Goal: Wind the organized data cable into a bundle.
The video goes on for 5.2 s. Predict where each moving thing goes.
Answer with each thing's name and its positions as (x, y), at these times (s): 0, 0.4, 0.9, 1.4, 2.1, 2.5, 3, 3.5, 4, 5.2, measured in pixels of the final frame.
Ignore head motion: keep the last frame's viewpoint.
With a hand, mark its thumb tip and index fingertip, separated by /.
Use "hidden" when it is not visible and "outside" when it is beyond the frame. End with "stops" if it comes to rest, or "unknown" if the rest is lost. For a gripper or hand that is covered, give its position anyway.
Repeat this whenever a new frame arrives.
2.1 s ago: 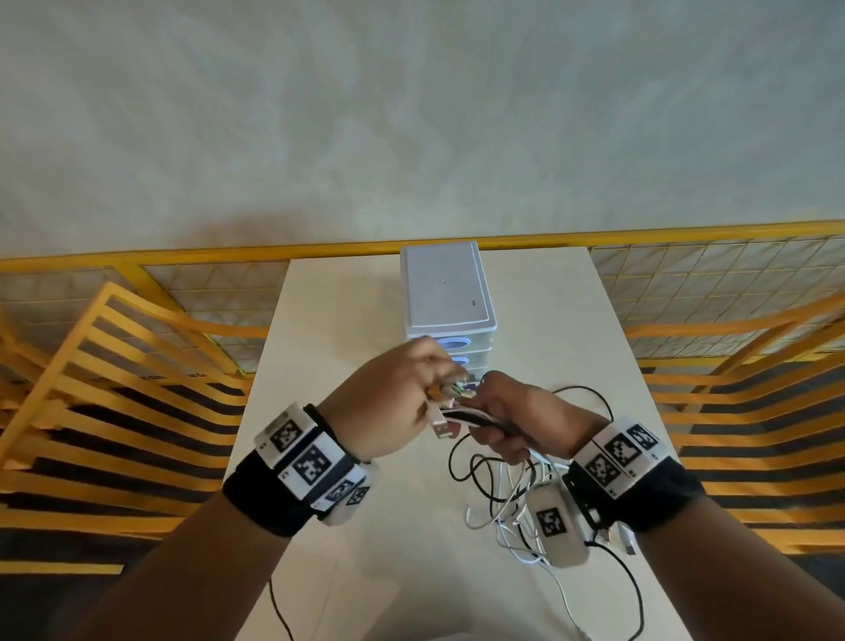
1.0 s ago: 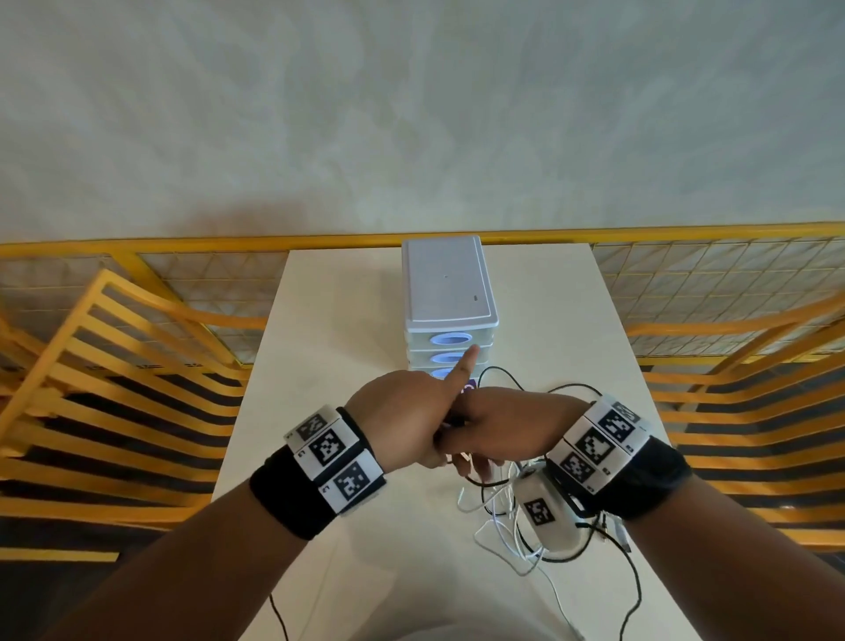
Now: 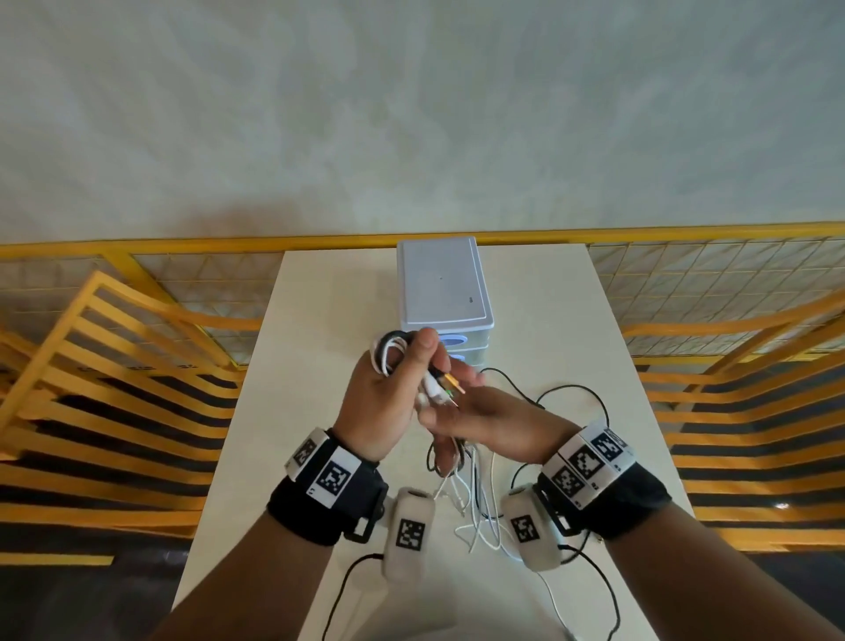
bunch of black and white data cables: (416, 370) (411, 373) (428, 386) (451, 416) (503, 473) (450, 440) (457, 440) (442, 405) (421, 384) (427, 373)
left hand: (435, 324)/(441, 370) (438, 332)/(430, 376) (453, 378)/(426, 390) (455, 419)/(443, 414) (435, 441)/(435, 441) (432, 458)/(414, 448) (444, 457)/(460, 419) (454, 451)/(447, 399) (456, 378)/(466, 391) (442, 387)/(421, 400)
right hand: (418, 411)/(440, 447) (443, 424)/(479, 458) (467, 413)/(490, 444) (464, 404)/(463, 441) (454, 457)/(457, 469) (465, 449)/(472, 466) (466, 463)/(464, 470) (462, 439)/(461, 449) (423, 432)/(429, 448) (465, 410)/(485, 430)

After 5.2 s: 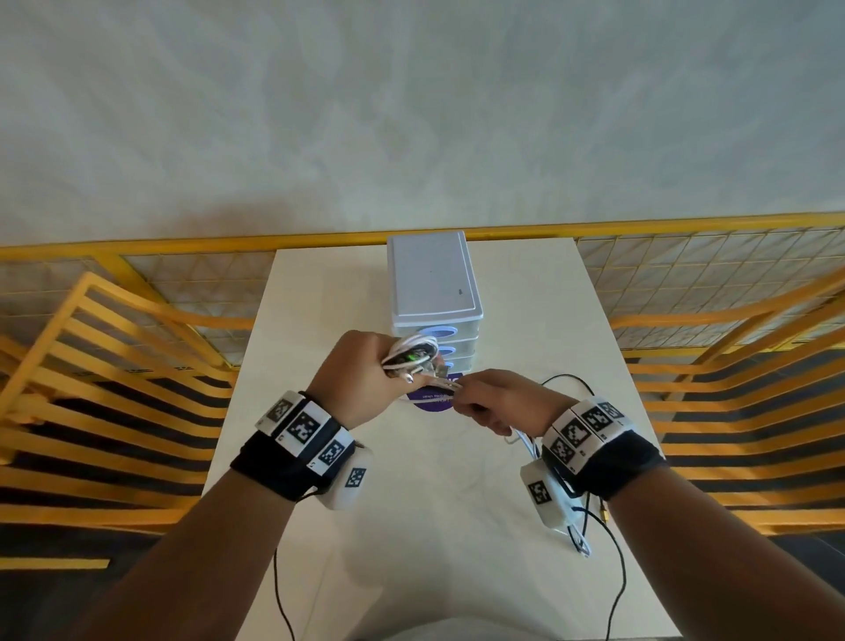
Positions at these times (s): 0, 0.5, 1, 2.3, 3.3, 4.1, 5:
bunch of black and white data cables: (416, 359) (444, 399) (472, 442) (450, 427) (431, 371) (403, 358) (454, 420)
left hand: (431, 372)/(410, 384) (417, 399)/(409, 401) (438, 430)/(425, 433) (452, 455)/(476, 384) (467, 352)/(469, 361) (428, 360)/(429, 364) (438, 423)/(437, 418)
right hand: (453, 395)/(473, 413) (453, 386)/(466, 411) (447, 428)/(466, 461) (460, 453)/(464, 462) (429, 431)/(441, 425) (475, 412)/(487, 434) (460, 395)/(484, 427)

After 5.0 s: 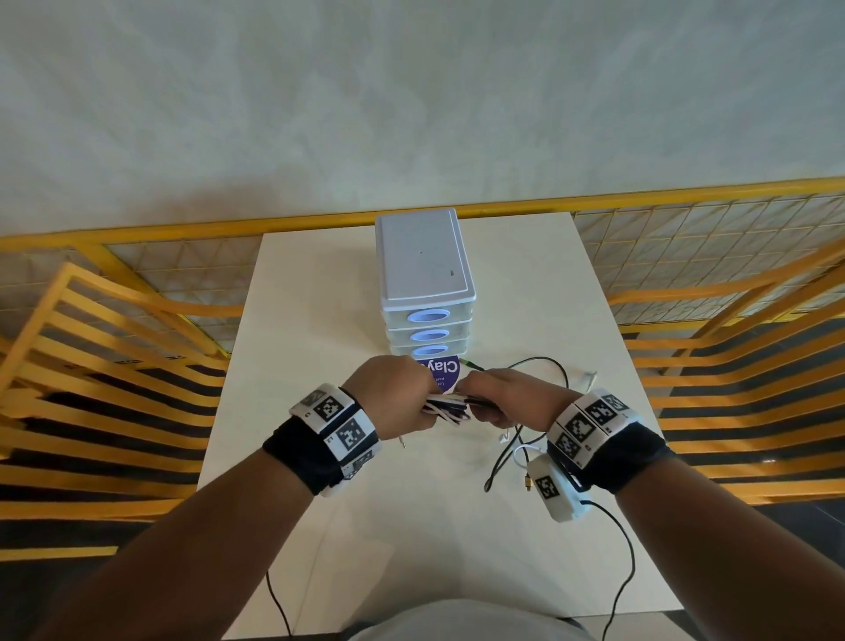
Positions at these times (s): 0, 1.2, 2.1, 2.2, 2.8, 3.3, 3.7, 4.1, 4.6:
bunch of black and white data cables: (446, 407) (443, 404) (430, 364) (424, 363) (399, 349) (358, 314) (332, 293) (361, 310) (325, 276)
left hand: (430, 410)/(429, 405) (458, 438)/(459, 386) (474, 362)/(481, 333) (477, 356)/(487, 353) (433, 330)/(445, 336) (397, 297)/(408, 305) (373, 271)/(381, 280) (397, 291)/(402, 298) (367, 251)/(371, 258)
right hand: (451, 383)/(476, 415) (472, 422)/(478, 432) (451, 410)/(460, 411) (453, 408)/(464, 412) (443, 410)/(477, 428) (459, 385)/(477, 404) (461, 387)/(472, 403) (460, 426)/(473, 419) (417, 389)/(435, 418)

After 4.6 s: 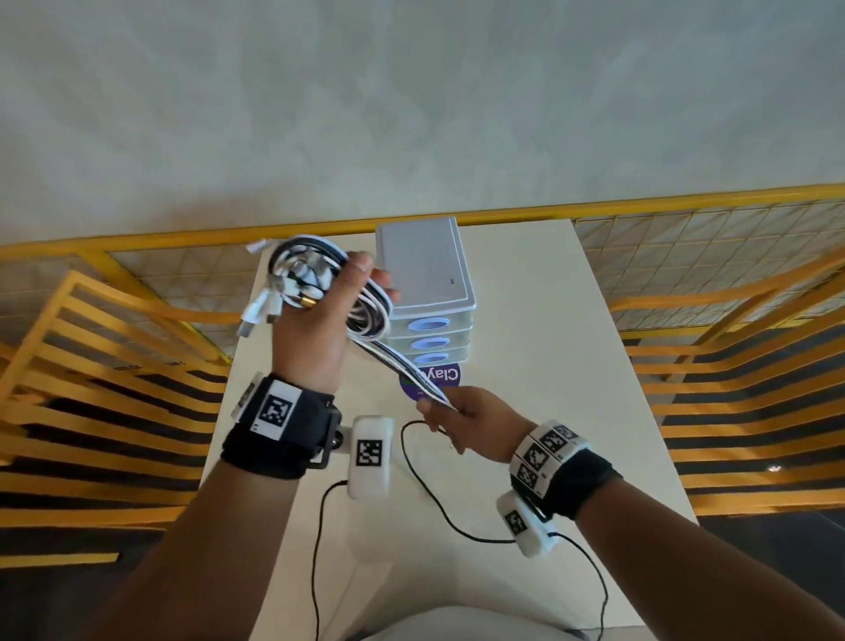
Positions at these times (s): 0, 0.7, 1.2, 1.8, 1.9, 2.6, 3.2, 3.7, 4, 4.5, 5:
bunch of black and white data cables: (325, 287) (424, 391) (437, 410) (453, 441) (456, 448) (477, 446) (457, 385) (436, 370) (406, 343) (384, 331) (434, 373)
left hand: (367, 263)/(371, 270) (417, 388)/(405, 390) (421, 406)/(408, 414) (434, 425)/(419, 423) (433, 427)/(420, 430) (444, 440)/(454, 393) (436, 424)/(427, 364) (470, 361)/(477, 360) (433, 324)/(437, 329) (414, 320)/(413, 321) (450, 389)/(419, 392)
right hand: (417, 399)/(434, 428) (447, 389)/(464, 421) (457, 385)/(474, 418) (438, 418)/(465, 447) (440, 432)/(459, 451) (448, 448)/(456, 457) (465, 415)/(471, 418) (441, 410)/(444, 420) (436, 392)/(442, 429) (439, 416)/(458, 434) (450, 421)/(458, 439)

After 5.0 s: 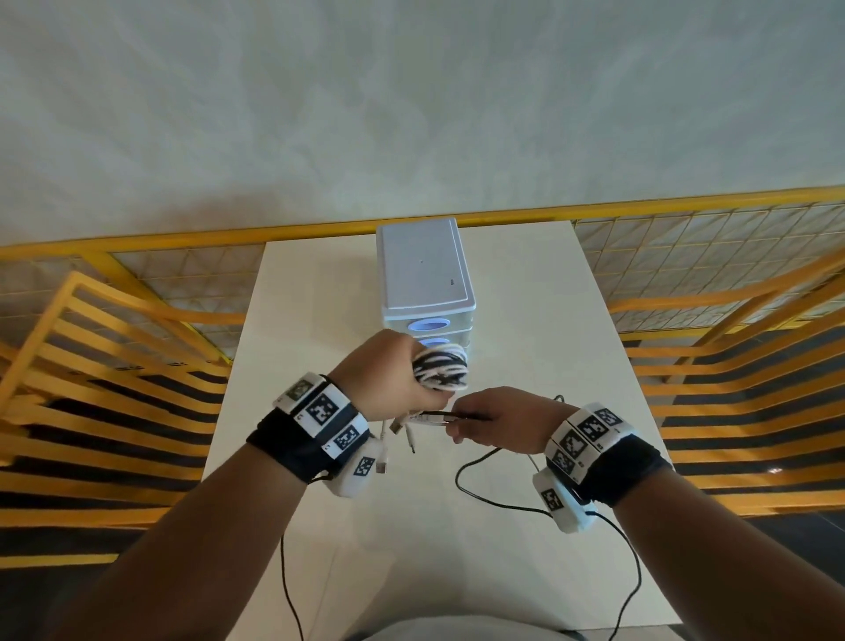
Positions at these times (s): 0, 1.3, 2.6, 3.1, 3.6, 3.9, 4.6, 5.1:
bunch of black and white data cables: (433, 373) (486, 447) (453, 386) (441, 377) (414, 367) (388, 352) (316, 324) (388, 348)
left hand: (449, 389)/(419, 392) (442, 422)/(432, 432) (416, 394)/(418, 377) (489, 386)/(485, 361) (456, 356)/(460, 345) (426, 337)/(424, 338) (351, 303)/(348, 306) (424, 326)/(422, 334)
right hand: (450, 421)/(457, 439) (476, 437)/(464, 462) (480, 423)/(481, 429) (462, 433)/(463, 431) (443, 435)/(469, 443) (442, 415)/(458, 438) (495, 418)/(508, 447) (419, 436)/(410, 388)

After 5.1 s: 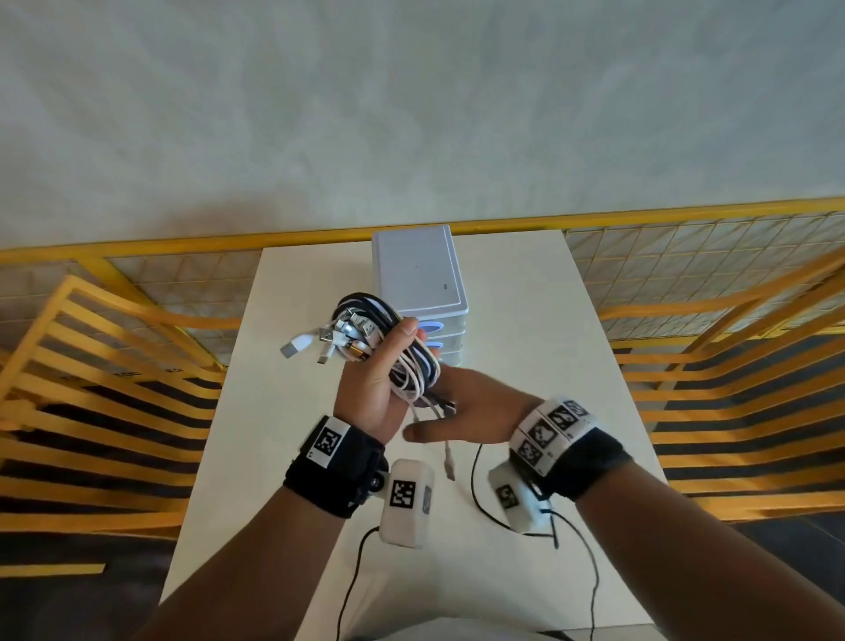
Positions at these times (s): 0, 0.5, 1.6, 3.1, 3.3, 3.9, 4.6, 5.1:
bunch of black and white data cables: (382, 346) (401, 362) (481, 472) (439, 381) (431, 373) (375, 341) (369, 334) (403, 356)
left hand: (417, 325)/(415, 333) (436, 368)/(428, 363) (448, 440)/(446, 446) (473, 370)/(472, 379) (458, 366)/(460, 374) (373, 310)/(394, 321) (386, 332)/(380, 334) (405, 367)/(398, 358)
right hand: (411, 432)/(403, 387) (430, 419)/(421, 433) (452, 481)/(446, 470) (441, 416)/(423, 389) (434, 421)/(442, 327) (436, 398)/(430, 410) (478, 409)/(489, 440) (470, 421)/(454, 435)

